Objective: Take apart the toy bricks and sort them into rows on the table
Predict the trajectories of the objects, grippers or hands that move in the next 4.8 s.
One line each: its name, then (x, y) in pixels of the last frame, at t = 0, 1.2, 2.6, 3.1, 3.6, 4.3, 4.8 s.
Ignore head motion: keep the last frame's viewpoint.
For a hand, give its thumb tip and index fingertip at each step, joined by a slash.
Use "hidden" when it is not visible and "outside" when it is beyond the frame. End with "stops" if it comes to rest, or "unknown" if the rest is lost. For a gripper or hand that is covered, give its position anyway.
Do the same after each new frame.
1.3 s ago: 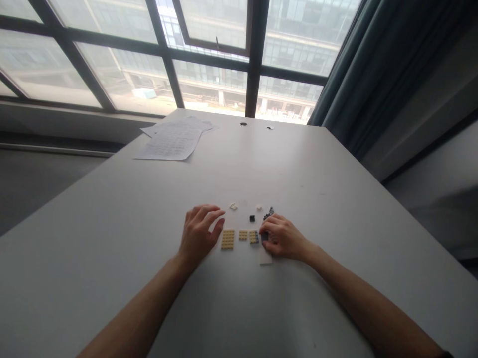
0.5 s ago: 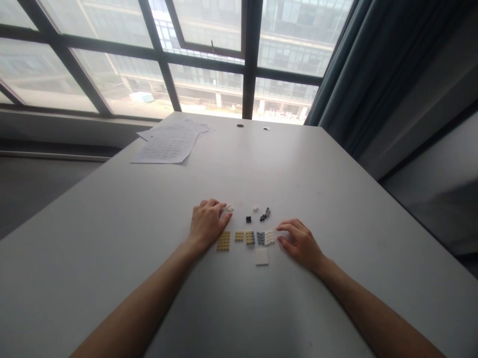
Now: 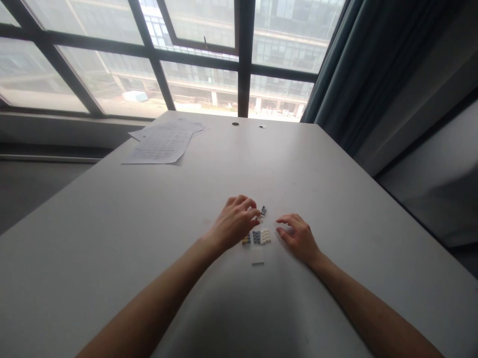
narrow gray plate: hidden hidden (270, 216) (241, 282) (240, 284) (244, 273) (246, 274)
left hand: (257, 221)/(257, 216) (268, 210)/(263, 208) (249, 213)/(251, 210) (230, 274)/(234, 280) (232, 277)/(232, 274) (233, 278)/(236, 276) (235, 281)/(238, 274)
right hand: (280, 228)/(276, 224) (281, 225)/(278, 222) (275, 219)/(273, 221) (251, 283)/(251, 291) (241, 291)/(246, 293) (248, 273)/(252, 282) (251, 272)/(254, 277)

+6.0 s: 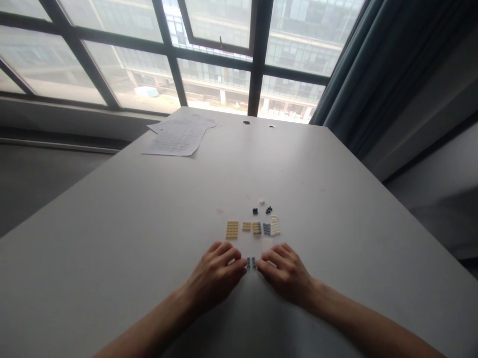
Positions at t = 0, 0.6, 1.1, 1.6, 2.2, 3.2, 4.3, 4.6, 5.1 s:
narrow gray plate: (249, 263) (250, 261) (251, 259) (257, 254) (265, 248) stops
narrow gray plate: (253, 263) (253, 262) (254, 259) (265, 247) stops
white square tile: (267, 244) (267, 244) (272, 245) hidden hidden (283, 246) stops
left hand: (245, 266)/(247, 266) (249, 275)/(255, 266) (253, 285)/(257, 269) (268, 272)/(269, 256) (252, 245)/(254, 235) (251, 245)/(254, 229) (266, 210)/(267, 212) stops
right hand: (263, 266)/(259, 268) (270, 261)/(264, 256) (272, 263)/(267, 255) (283, 260)/(278, 252) (270, 241)/(263, 232) (283, 221)/(277, 215) (275, 207)/(271, 209) (275, 207)/(272, 208) (278, 207)/(276, 209)

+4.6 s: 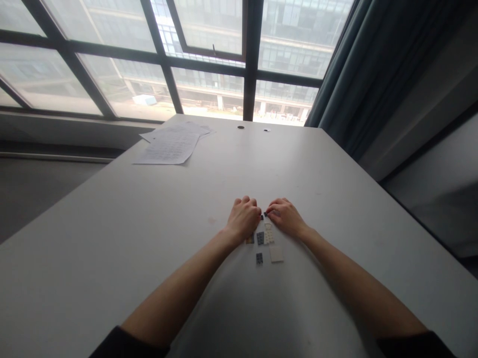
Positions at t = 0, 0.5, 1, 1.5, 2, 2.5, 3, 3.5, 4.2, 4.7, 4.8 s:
dark gray pegged brick: (262, 217) (262, 216) (254, 271) (261, 272) stops
dark gray pegged brick: (266, 214) (268, 214) (267, 272) stops
black square brick: (248, 219) (248, 219) (248, 219) (248, 219) (248, 219) (248, 219) (259, 216) (261, 218) (258, 226) stops
left hand: (260, 216)/(259, 218) (260, 215)/(259, 220) (251, 267)/(250, 274) (257, 270)/(258, 277) (256, 270)/(258, 274) (242, 221)/(244, 216) (258, 215)/(260, 215) (262, 218)/(259, 217) (222, 219)/(222, 219) stops
right hand: (270, 213)/(266, 214) (272, 214)/(270, 215) (275, 269)/(271, 270) (271, 271)/(267, 272) (271, 271)/(266, 270) (278, 233)/(275, 232) (268, 223)/(267, 214) (261, 221)/(261, 216) (260, 225)/(257, 226) (260, 219)/(258, 217) (261, 213)/(260, 211)

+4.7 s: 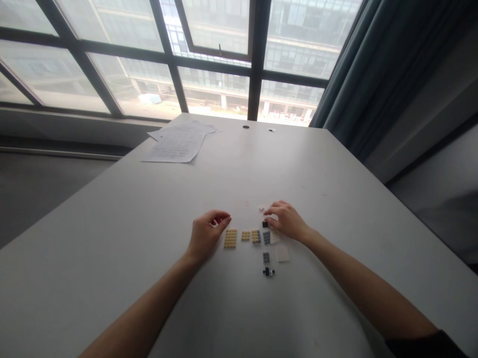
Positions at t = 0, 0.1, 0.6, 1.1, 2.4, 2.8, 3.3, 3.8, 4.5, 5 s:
small white brick: (261, 208) (261, 208) (260, 208) (261, 208) (251, 228) (252, 229) (253, 229) (253, 230) (254, 232) (253, 234)
left hand: (230, 219)/(229, 218) (229, 218)/(228, 218) (229, 219)/(228, 219) (229, 220)/(229, 220) (248, 232)/(247, 230) (249, 233)/(249, 231) (250, 233)/(250, 230) (249, 233)/(250, 230) (251, 235)/(253, 233) (251, 236)/(250, 235)
right hand: (266, 219)/(264, 217) (267, 212)/(266, 211) (261, 208)/(263, 207) (262, 208)/(261, 206) (255, 230)/(254, 226) (255, 232)/(256, 227) (256, 233)/(255, 230) (257, 233)/(256, 230) (258, 236)/(257, 234) (254, 238)/(256, 237)

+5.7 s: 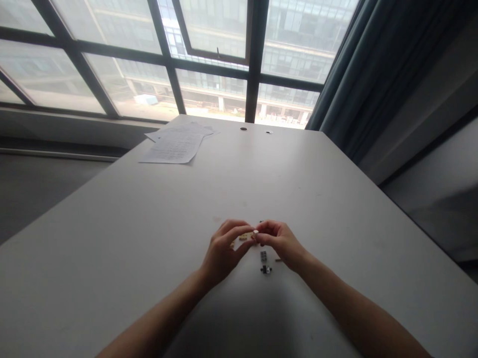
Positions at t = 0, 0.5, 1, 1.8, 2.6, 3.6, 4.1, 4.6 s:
small white brick: (255, 232) (281, 227) (283, 230) (280, 228) hidden (280, 229) stops
left hand: (251, 239)/(253, 231) (229, 222)/(230, 217) (222, 218)/(223, 215) (223, 219)/(224, 216) stops
right hand: (256, 236)/(256, 232) (283, 228)/(281, 228) (289, 231)/(284, 232) (285, 228)/(280, 230) (265, 221)/(262, 222) (269, 260)/(266, 251) (263, 259)/(261, 252) (266, 256)/(264, 251)

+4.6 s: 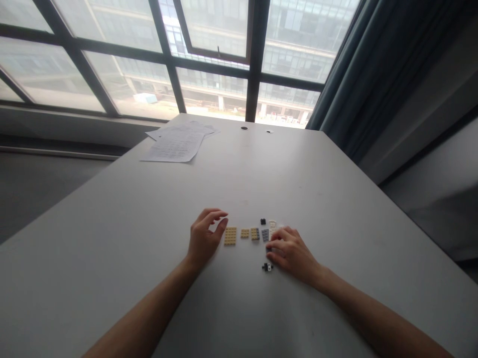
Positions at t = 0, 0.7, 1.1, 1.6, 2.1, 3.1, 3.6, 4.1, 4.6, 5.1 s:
left hand: (225, 219)/(227, 217) (223, 218)/(224, 215) (234, 232)/(234, 218) (231, 246)/(235, 225) (231, 245)/(235, 225) (238, 250)/(246, 232) (242, 258)/(252, 238) (240, 258)/(249, 238) (242, 259)/(250, 238) (244, 261)/(252, 238)
right hand: (268, 254)/(265, 249) (285, 239)/(281, 233) (288, 229)/(286, 223) (284, 227)/(281, 222) (283, 227)/(280, 222) (285, 228)/(283, 224) stops

